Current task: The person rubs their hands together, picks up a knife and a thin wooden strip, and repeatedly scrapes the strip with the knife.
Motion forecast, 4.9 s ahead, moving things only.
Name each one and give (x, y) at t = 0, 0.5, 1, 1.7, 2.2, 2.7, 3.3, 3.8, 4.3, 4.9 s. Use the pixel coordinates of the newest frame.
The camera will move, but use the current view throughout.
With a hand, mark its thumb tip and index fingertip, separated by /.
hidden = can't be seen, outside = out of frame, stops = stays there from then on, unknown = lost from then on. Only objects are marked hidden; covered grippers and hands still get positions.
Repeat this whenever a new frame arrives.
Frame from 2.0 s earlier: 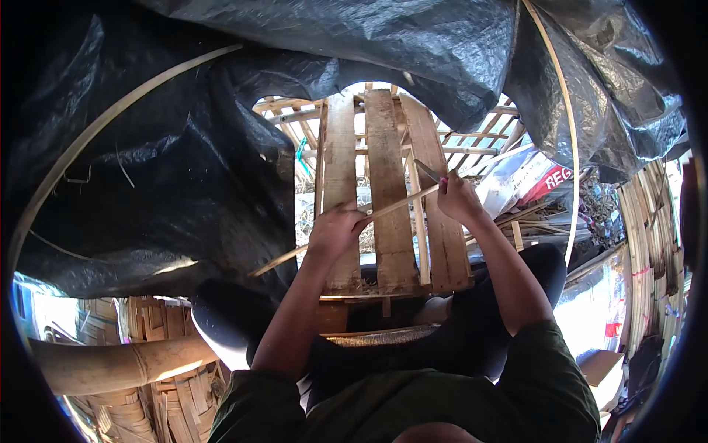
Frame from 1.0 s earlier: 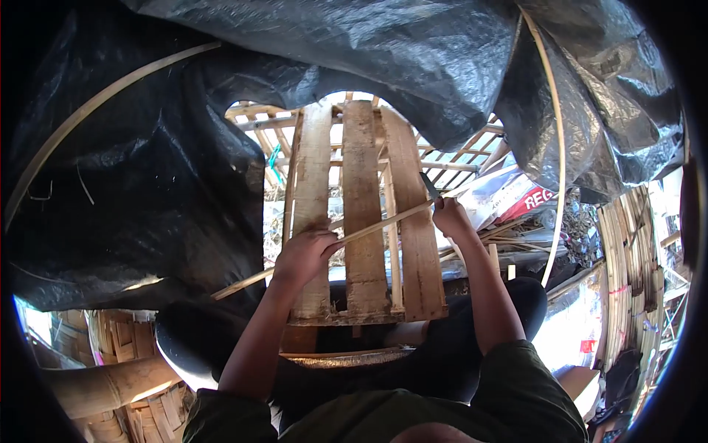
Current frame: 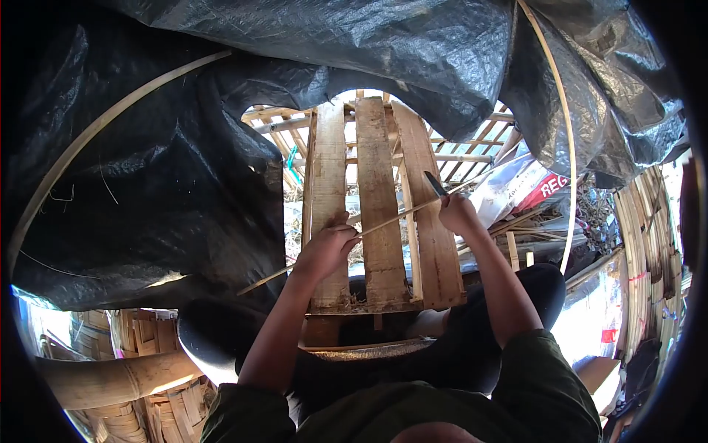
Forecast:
knife with pink handle: (438, 188) (423, 189) (422, 193) (430, 191) (414, 200) (395, 207) (415, 193) (414, 192) (438, 188) (432, 185)
left hand: (359, 239)/(353, 240) (359, 237)/(352, 237) (359, 234)/(355, 232) (360, 236)/(353, 232) (360, 237)/(354, 233) (360, 236)/(354, 233) (356, 232)/(331, 201) (359, 239)/(361, 221) (360, 236)/(355, 233) (359, 234)/(354, 229)
right hand: (443, 196)/(446, 209) (431, 199)/(435, 207) (427, 206)/(430, 211) (437, 195)/(439, 205) (421, 206)/(427, 216) (406, 214)/(409, 219) (422, 201)/(425, 203) (423, 201)/(426, 204) (447, 197)/(451, 210) (438, 190)/(446, 202)

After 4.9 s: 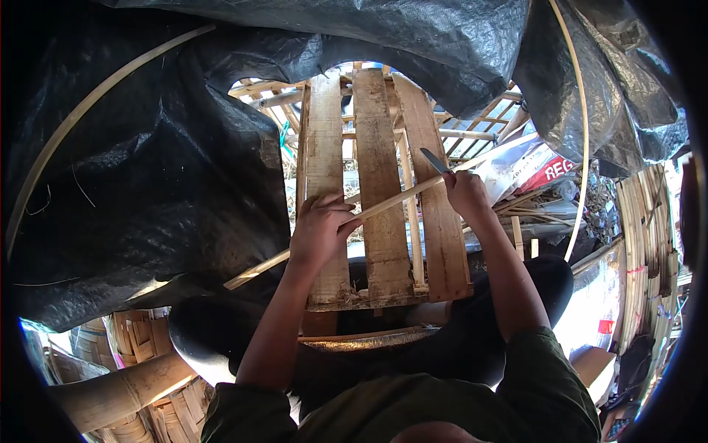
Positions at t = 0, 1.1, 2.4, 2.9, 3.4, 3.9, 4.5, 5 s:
knife with pink handle: (439, 166) (438, 167) (428, 175) (440, 166) (425, 177) (421, 167) (440, 161) (430, 172)
thin wooden strip: (374, 210) (372, 213) (377, 215) (380, 207) (382, 207) (375, 201) (358, 202) (357, 218)
left hand: (360, 223)/(354, 217) (359, 224)/(349, 224) (362, 231)/(357, 223) (364, 222)/(354, 222) (360, 221)/(354, 219) (329, 220)/(323, 218) (267, 221)/(263, 222) (281, 243)/(277, 240)
right hand: (446, 173)/(454, 185) (447, 178)/(451, 185) (440, 180)/(443, 189) (451, 170)/(452, 188) (431, 181)/(434, 197) (435, 179)/(438, 184) (451, 172)/(453, 174) (442, 184)/(444, 184)

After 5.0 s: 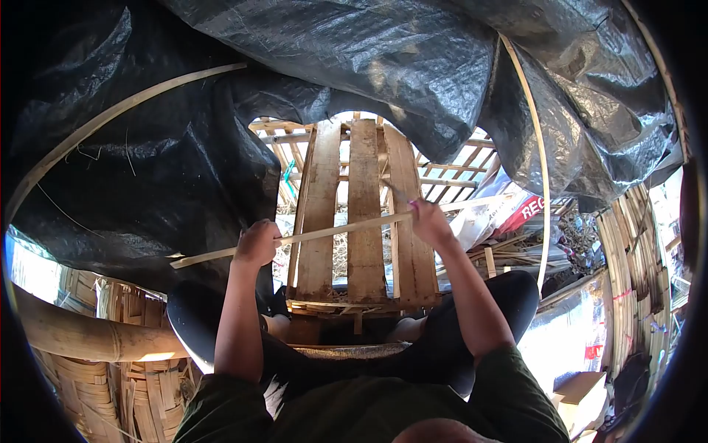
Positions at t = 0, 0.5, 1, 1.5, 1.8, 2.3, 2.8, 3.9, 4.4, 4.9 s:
knife with pink handle: (403, 197) (362, 211) (360, 206) (377, 188) (398, 178) (424, 194) (406, 199) (400, 197) (391, 199) (409, 195)
thin wooden strip: (343, 228) (321, 236) (307, 238) (301, 236) (307, 233) (318, 229) (322, 224) (320, 225) stops
left hand: (280, 243)/(277, 239) (322, 250)/(323, 230) (330, 237)/(324, 226) (334, 224)/(328, 223) (338, 223)/(334, 222) stops
right hand: (412, 205)/(414, 208) (371, 219)/(377, 219) (369, 213)/(374, 213) (382, 197)/(385, 195) (401, 189)/(406, 194) (426, 195)/(429, 214) (413, 201)/(417, 215) (404, 201)/(408, 211) (399, 205)/(405, 213) (410, 201)/(415, 211)

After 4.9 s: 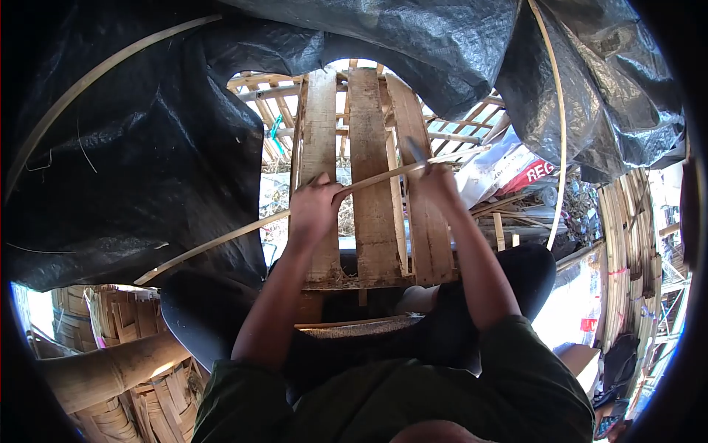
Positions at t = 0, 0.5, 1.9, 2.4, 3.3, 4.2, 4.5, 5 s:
knife with pink handle: (420, 157) (425, 157) (427, 155) (397, 160) (431, 156) (417, 167) (418, 168) (421, 163)
thin wooden strip: (316, 202) (315, 200) (318, 198) (317, 198) (313, 199) (296, 204) stops
right hand: (422, 164)/(427, 175) (426, 164)/(431, 175) (429, 165)/(431, 173) (403, 164)/(410, 176) (429, 164)/(431, 170) (420, 176)/(423, 184) (422, 170)/(427, 185) (425, 173)/(437, 168)

